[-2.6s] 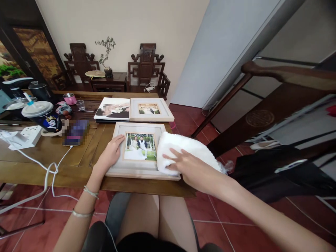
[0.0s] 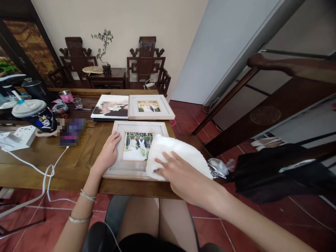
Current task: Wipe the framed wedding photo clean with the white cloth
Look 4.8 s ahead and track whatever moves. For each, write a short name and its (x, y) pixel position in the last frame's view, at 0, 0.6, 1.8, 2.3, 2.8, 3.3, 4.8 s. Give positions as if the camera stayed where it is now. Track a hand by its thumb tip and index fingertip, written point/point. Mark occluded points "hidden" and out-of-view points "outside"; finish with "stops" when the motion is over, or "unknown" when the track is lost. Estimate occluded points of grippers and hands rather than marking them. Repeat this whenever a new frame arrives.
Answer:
white fluffy cloth: (177, 157) (159, 127) (162, 147) (155, 136) (161, 156) (150, 128) (145, 153)
right hand: (174, 179)/(156, 174) (153, 141)/(143, 134) (155, 163)/(142, 156) (145, 150)/(135, 139) (154, 175)/(139, 170) (141, 142)/(131, 134) (143, 173)/(127, 169)

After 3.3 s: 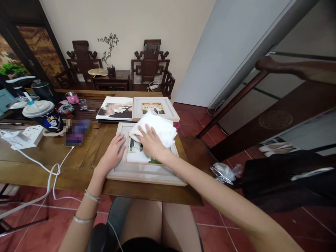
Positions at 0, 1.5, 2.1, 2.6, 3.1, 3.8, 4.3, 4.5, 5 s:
white fluffy cloth: (155, 130) (149, 155) (158, 128) (153, 161) (172, 162) (176, 162) (161, 162) (191, 167) (181, 136)
right hand: (145, 144)/(135, 135) (147, 175)/(131, 170) (149, 143)/(138, 135) (149, 179)/(130, 179) (177, 182)/(154, 187) (187, 181)/(158, 186) (166, 185)/(141, 182) (195, 193)/(165, 185) (183, 152)/(163, 150)

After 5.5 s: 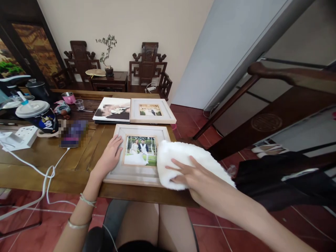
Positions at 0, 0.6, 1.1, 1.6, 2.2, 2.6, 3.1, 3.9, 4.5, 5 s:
white fluffy cloth: (191, 165) (149, 125) (182, 140) (188, 154) (184, 173) (164, 129) (165, 159) (157, 161) (141, 150) (140, 140)
left hand: (122, 147)/(125, 140) (123, 148)/(125, 140) (123, 148)/(125, 141) (123, 148)/(125, 141) (123, 148)/(125, 141) (123, 148)/(125, 141) (123, 148)/(125, 140) (123, 147)/(125, 140) (121, 145)/(122, 133) (119, 145)/(122, 132)
right hand: (198, 188)/(168, 184) (144, 137)/(134, 135) (182, 154)/(163, 152) (191, 173)/(166, 170) (194, 202)/(161, 195) (161, 141)/(148, 133) (163, 177)/(143, 167) (155, 181)/(134, 176) (133, 172)/(120, 166) (127, 157)/(118, 151)

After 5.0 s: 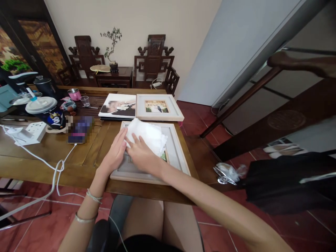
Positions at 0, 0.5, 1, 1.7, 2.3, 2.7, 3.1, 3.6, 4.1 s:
white fluffy cloth: (146, 137) (153, 166) (147, 138) (162, 122) (202, 170) (151, 157) (181, 166) (163, 165) (188, 137)
left hand: (125, 141)/(128, 129) (130, 143)/(132, 136) (129, 143)/(130, 131) (130, 146)/(132, 136) (123, 148)/(133, 138) (127, 143)/(133, 138) stops
right hand: (133, 154)/(124, 147) (149, 190)/(133, 183) (139, 157)/(129, 154) (157, 134)/(146, 133) (203, 192)/(174, 188) (146, 177)/(131, 175) (181, 188)/(161, 188) (161, 188)/(143, 186) (191, 153)/(169, 152)

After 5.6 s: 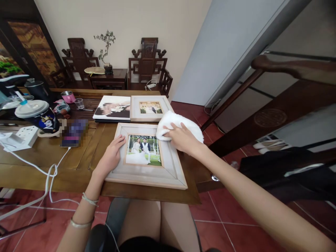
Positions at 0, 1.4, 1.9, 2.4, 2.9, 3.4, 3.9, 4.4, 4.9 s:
white fluffy cloth: (180, 127) (162, 141) (165, 168) (154, 129) (152, 151) (142, 144) (158, 157) (149, 129) (168, 160)
left hand: (119, 148)/(128, 141) (118, 148)/(128, 141) (119, 148)/(128, 141) (120, 147)/(128, 141) (124, 146)/(127, 137) (124, 146)/(125, 133) (125, 146)/(128, 140) stops
right hand: (176, 138)/(163, 137) (154, 155)/(142, 144) (163, 191)/(141, 185) (145, 144)/(135, 137) (149, 167)/(131, 160) (135, 165)/(125, 161) (160, 175)/(138, 177) (144, 146)/(131, 140) (169, 181)/(145, 172)

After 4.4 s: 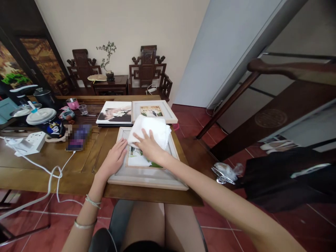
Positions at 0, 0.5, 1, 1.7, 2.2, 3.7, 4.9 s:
white fluffy cloth: (150, 132) (169, 162) (171, 138) (160, 121) (171, 128) (180, 164) (189, 177)
framed garden wedding photo: (146, 153) (146, 153) (146, 153) (146, 153) (146, 153) (144, 153) (149, 118)
left hand: (127, 150)/(129, 141) (128, 151)/(130, 143) (128, 152)/(130, 143) (126, 150)/(130, 142) (126, 150)/(130, 142) (121, 148)/(117, 139) unknown
right hand: (145, 148)/(133, 143) (170, 182)/(147, 174) (163, 150)/(152, 144) (162, 133)/(146, 127) (171, 137)/(157, 139) (197, 189)/(166, 185) (218, 133)/(199, 133)

